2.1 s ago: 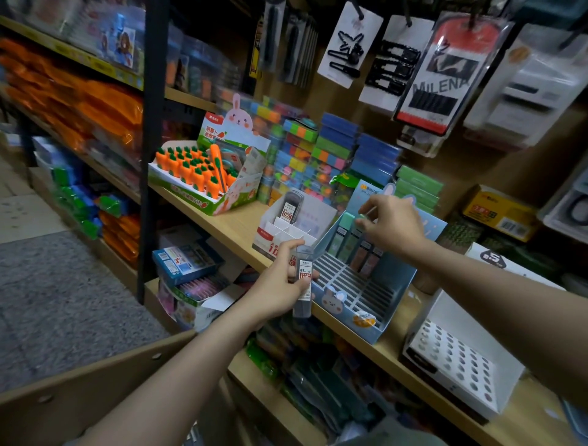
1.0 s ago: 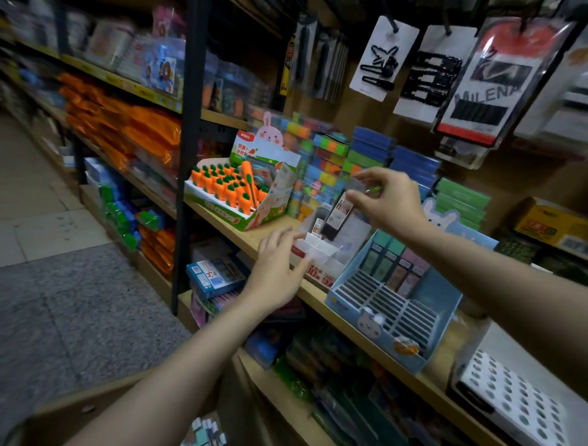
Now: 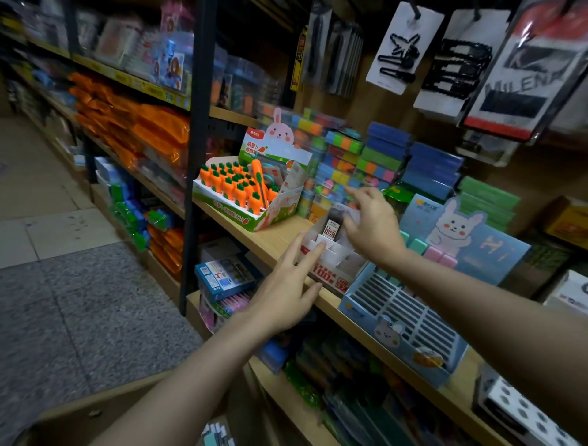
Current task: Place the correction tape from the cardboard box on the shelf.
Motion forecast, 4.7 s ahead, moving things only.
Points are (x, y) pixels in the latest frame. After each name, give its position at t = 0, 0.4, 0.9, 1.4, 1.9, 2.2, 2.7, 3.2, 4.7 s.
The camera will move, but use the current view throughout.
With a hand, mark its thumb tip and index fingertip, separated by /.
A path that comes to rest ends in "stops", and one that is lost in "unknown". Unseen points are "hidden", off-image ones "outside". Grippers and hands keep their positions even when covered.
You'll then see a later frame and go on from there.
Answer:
pair of black lead refill cases: hidden hidden outside outside outside outside outside outside (344, 290)
left hand: (324, 280)/(327, 237) (184, 404)/(192, 394) outside outside outside outside outside outside (347, 283)/(344, 277)
right hand: (346, 212)/(346, 188) (226, 390)/(213, 386) outside outside outside outside outside/(220, 435) outside/(221, 437) (427, 249)/(441, 231)

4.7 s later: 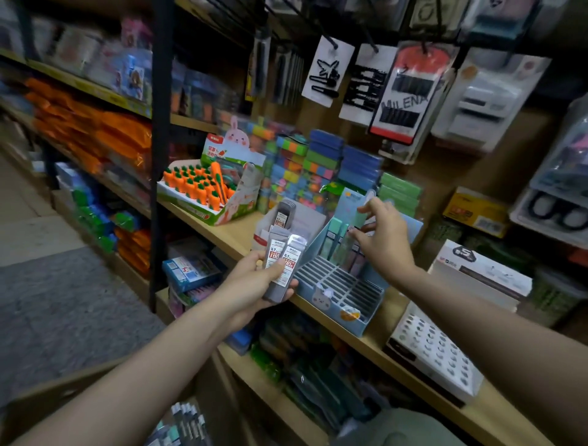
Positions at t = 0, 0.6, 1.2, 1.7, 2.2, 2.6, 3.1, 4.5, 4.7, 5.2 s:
pair of black lead refill cases: (283, 265) (272, 261) (273, 257) (268, 260) (277, 240) (285, 226) (304, 212) (292, 232) stops
mint green lead refill case: (355, 230) (329, 240) (339, 244) stops
left hand: (285, 258)/(284, 255) (274, 255)/(274, 252) (275, 253)/(277, 244) (268, 258)/(276, 256) (273, 243)/(281, 245) (274, 242)/(274, 233) (281, 256)/(283, 232) (226, 312)/(233, 302) (147, 430)/(149, 419) outside
right hand: (349, 230)/(357, 214) (329, 237)/(335, 222) (286, 236)/(285, 223) (274, 242)/(272, 227) (283, 225)/(282, 215) (292, 203)/(292, 199) (309, 192)/(313, 190) (267, 262)/(262, 254) (195, 404)/(188, 398) outside

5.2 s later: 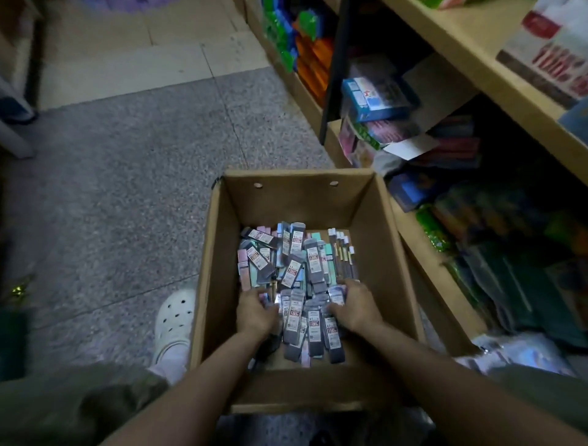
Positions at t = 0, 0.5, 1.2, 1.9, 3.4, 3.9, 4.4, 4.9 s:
black lead refill case with white label: (292, 272) (292, 272) (310, 273) (334, 268) outside outside outside outside
pink lead refill case: hidden hidden (279, 265) (300, 263) (534, 48) (560, 26) outside outside
left hand: (276, 304)/(268, 292) (283, 283)/(272, 259) (266, 274)/(275, 263) (307, 259)/(305, 262) (548, 34)/(563, 27) (578, 44)/outside outside outside
right hand: (326, 302)/(336, 278) (291, 287)/(288, 253) (324, 257)/(330, 251) (349, 247)/(349, 245) outside outside outside outside

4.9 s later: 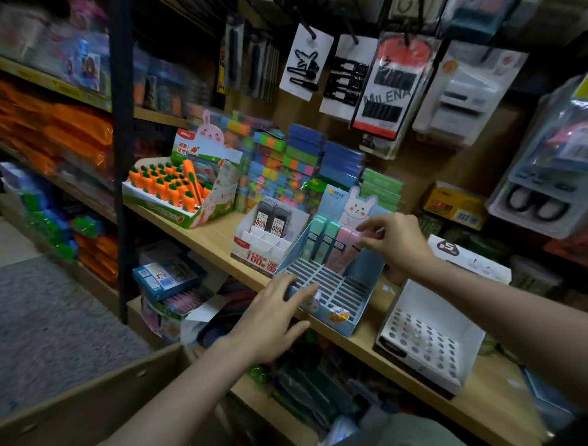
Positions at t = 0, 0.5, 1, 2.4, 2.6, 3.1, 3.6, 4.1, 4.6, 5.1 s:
left hand: (311, 318)/(317, 278) (306, 318)/(318, 280) (303, 320)/(318, 281) outside outside outside outside outside outside outside
right hand: (357, 240)/(357, 229) (339, 237)/(341, 228) (333, 246)/(341, 227) outside outside outside outside outside outside outside

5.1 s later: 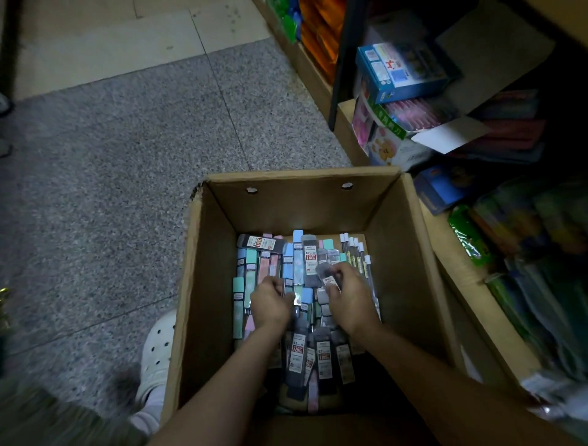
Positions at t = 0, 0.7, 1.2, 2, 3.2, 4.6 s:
black lead refill case with white label: (331, 282) outside hidden outside hidden hidden
light blue lead refill case: hidden (443, 175) outside outside hidden hidden
left hand: (293, 293)/(285, 287) (433, 178)/(479, 82) outside outside outside outside
right hand: (332, 283)/(328, 266) outside unknown

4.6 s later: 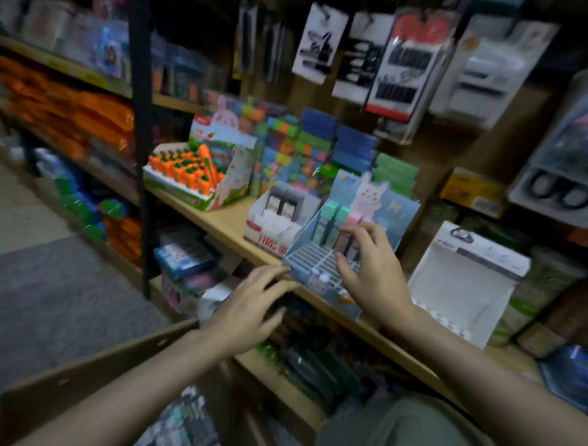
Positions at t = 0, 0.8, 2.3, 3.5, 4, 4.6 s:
black lead refill case with white label: hidden hidden (180, 431) (351, 206) (314, 196) (311, 212)
light blue lead refill case: hidden hidden hidden (278, 250) (272, 226) (271, 224)
left hand: (285, 307)/(299, 283) outside/(138, 422) outside (283, 254)/(278, 238) (272, 225)/(269, 222) (272, 221)/(268, 218)
right hand: (336, 256)/(339, 232) (167, 434)/(171, 412) (184, 425)/(180, 393) (357, 195)/(365, 173) (318, 182)/(319, 170) (311, 193)/(315, 191)

